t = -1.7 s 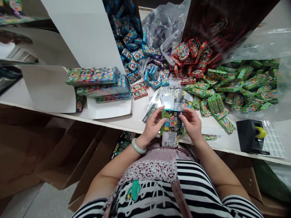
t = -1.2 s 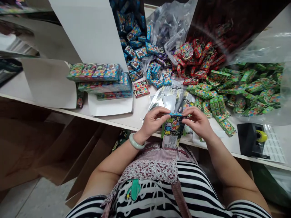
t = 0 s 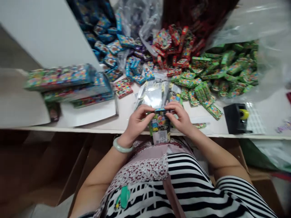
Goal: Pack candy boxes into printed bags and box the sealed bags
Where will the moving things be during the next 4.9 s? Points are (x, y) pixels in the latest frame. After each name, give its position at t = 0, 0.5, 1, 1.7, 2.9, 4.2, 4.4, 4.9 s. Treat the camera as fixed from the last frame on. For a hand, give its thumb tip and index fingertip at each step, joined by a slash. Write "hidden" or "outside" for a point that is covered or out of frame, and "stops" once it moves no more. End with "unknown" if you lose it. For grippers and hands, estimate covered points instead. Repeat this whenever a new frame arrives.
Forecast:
printed candy bag: (161, 125) (157, 123) (158, 122) (161, 123) (158, 125) (50, 72) stops
pile of empty printed bags: (157, 97) (157, 97) (157, 97) (157, 97) (157, 97) (157, 107) stops
left hand: (155, 114)/(155, 112) (152, 109)/(149, 108) (154, 108)/(151, 107) (155, 108)/(153, 107) (158, 111)/(154, 110) (123, 99)/(120, 85) (165, 116)/(162, 104) (153, 119)/(153, 105)
right hand: (166, 115)/(163, 110) (207, 123)/(202, 116) (200, 106)/(197, 105) (196, 106)/(198, 108) (155, 108)/(161, 106) (166, 101)/(166, 98) (166, 98)/(163, 90) (159, 115)/(153, 105)

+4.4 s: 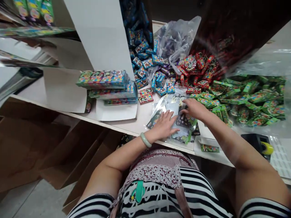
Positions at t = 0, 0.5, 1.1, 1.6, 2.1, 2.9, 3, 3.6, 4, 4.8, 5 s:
printed candy bag: hidden hidden (173, 115) (172, 136) (175, 125) (177, 107) (177, 106) (175, 109) (172, 125) (179, 142) (178, 144)
pile of empty printed bags: (174, 119) (173, 118) (176, 122) (175, 109) stops
left hand: (179, 130)/(178, 117) (167, 129)/(169, 116) (165, 131)/(164, 122) (167, 109)/(171, 107) (166, 121)/(169, 118) (164, 108)/(168, 102) (165, 109)/(168, 103) (168, 128)/(170, 124) (166, 116)/(165, 109) (172, 123)/(171, 121) (173, 127)/(171, 124)
right hand: (182, 113)/(181, 104) (173, 126)/(169, 116) (176, 110)/(179, 101) (175, 120)/(176, 117) (178, 126)/(176, 124) (186, 114)/(201, 89) (182, 118)/(189, 94) (178, 125)/(181, 124) (176, 140)/(177, 138) (192, 135)/(191, 124) (192, 132)/(191, 129)

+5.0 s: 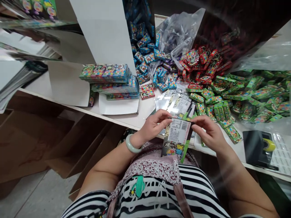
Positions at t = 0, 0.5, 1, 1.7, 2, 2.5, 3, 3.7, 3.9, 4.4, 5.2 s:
left hand: (173, 120)/(170, 117) (172, 117)/(171, 108) (176, 120)/(170, 117) (172, 118)/(169, 120) (172, 123)/(169, 122) (173, 119)/(173, 117) (175, 117)/(173, 114) (174, 116)/(171, 113) (175, 116)/(172, 114) (176, 117)/(174, 115) (176, 114)/(175, 117)
right hand: (191, 125)/(190, 123) (187, 119)/(187, 113) (185, 121)/(190, 123) (183, 117)/(185, 122) (186, 123)/(184, 123) (200, 124)/(200, 117) (214, 135)/(210, 132) (206, 123)/(204, 123) (205, 122)/(204, 122) (212, 119)/(213, 121) (177, 114)/(179, 115)

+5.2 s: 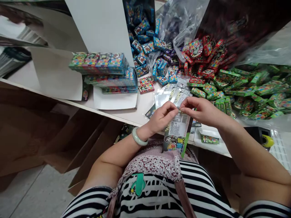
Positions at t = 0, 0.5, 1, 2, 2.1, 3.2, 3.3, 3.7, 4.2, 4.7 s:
printed candy bag: (177, 132) (178, 134) (167, 106) (175, 113) (174, 112) (175, 112) (175, 111) (172, 114) (174, 115) (170, 111)
green candy box: hidden hidden (231, 125) (200, 118) (197, 119) (209, 106) (203, 107) (192, 120) (194, 117) hidden
left hand: (178, 110)/(176, 113) (185, 118)/(181, 109) (156, 98)/(151, 95) (190, 115)/(189, 108) (193, 115)/(193, 110) (175, 124)/(181, 103) (175, 124)/(181, 102) (172, 125)/(179, 102) (174, 129)/(180, 105) (173, 122)/(175, 98)
right hand: (179, 110)/(182, 111) (177, 111)/(177, 110) (230, 110)/(233, 105) (202, 118)/(196, 111) (197, 119)/(193, 111) (203, 117)/(214, 99) (200, 117)/(208, 99) (197, 128)/(191, 114) (194, 125)/(188, 109) (198, 99)/(193, 91)

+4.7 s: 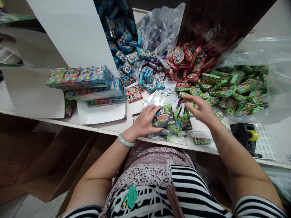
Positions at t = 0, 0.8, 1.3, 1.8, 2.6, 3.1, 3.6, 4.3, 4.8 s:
printed candy bag: (159, 117) (153, 115) (153, 119) (157, 120) (152, 117) (148, 116) (146, 115) (146, 121) (147, 121)
red candy box: hidden (191, 90) (177, 107) (175, 120) hidden hidden hidden hidden hidden
purple candy box: hidden hidden hidden hidden hidden hidden (154, 69) (169, 103) (169, 106)
left hand: (163, 129)/(162, 105) (158, 127)/(155, 103) (157, 129)/(154, 108) (159, 132)/(160, 111) (158, 130)/(153, 106) (153, 130)/(148, 105) (152, 128)/(146, 104) (151, 133)/(146, 111) (152, 133)/(149, 112)
right hand: (184, 103)/(179, 96) (189, 92)/(189, 90) (177, 114)/(177, 100) (177, 128)/(169, 114) (160, 78)/(158, 76) (157, 71)/(155, 55) (156, 73)/(153, 68) (175, 107)/(170, 108) (165, 111)/(173, 103)

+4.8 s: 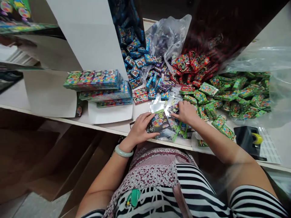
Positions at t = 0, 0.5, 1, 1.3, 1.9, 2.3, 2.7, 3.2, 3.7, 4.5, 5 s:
printed candy bag: (155, 122) (158, 125) (163, 127) (163, 127) (163, 126) (158, 124) (154, 122) (152, 122) (155, 123) (167, 122) (172, 137)
purple candy box: (175, 109) (180, 121) (183, 126) (182, 126) (178, 125) hidden hidden hidden hidden hidden hidden
blue candy box: (165, 96) (165, 96) (165, 96) (165, 96) (165, 96) (165, 97) (166, 90) (177, 113) (184, 108) (180, 119) (173, 120)
left hand: (159, 134)/(156, 114) (162, 137)/(161, 116) (165, 140)/(167, 118) (165, 138)/(166, 117) (164, 136)/(164, 116) (162, 136)/(159, 115) (159, 135)/(155, 113) (157, 134)/(153, 112) (159, 134)/(157, 114) (171, 138)/(164, 113) (171, 129)/(167, 119)
right hand: (170, 114)/(178, 106) (182, 128)/(174, 114) (185, 133)/(177, 120) (185, 133)/(176, 120) (176, 127)/(170, 118) (165, 101)/(165, 95) (167, 92)/(166, 90) (189, 107)/(183, 102) (181, 116)/(182, 101) (178, 123)/(176, 112) (177, 128)/(176, 123)

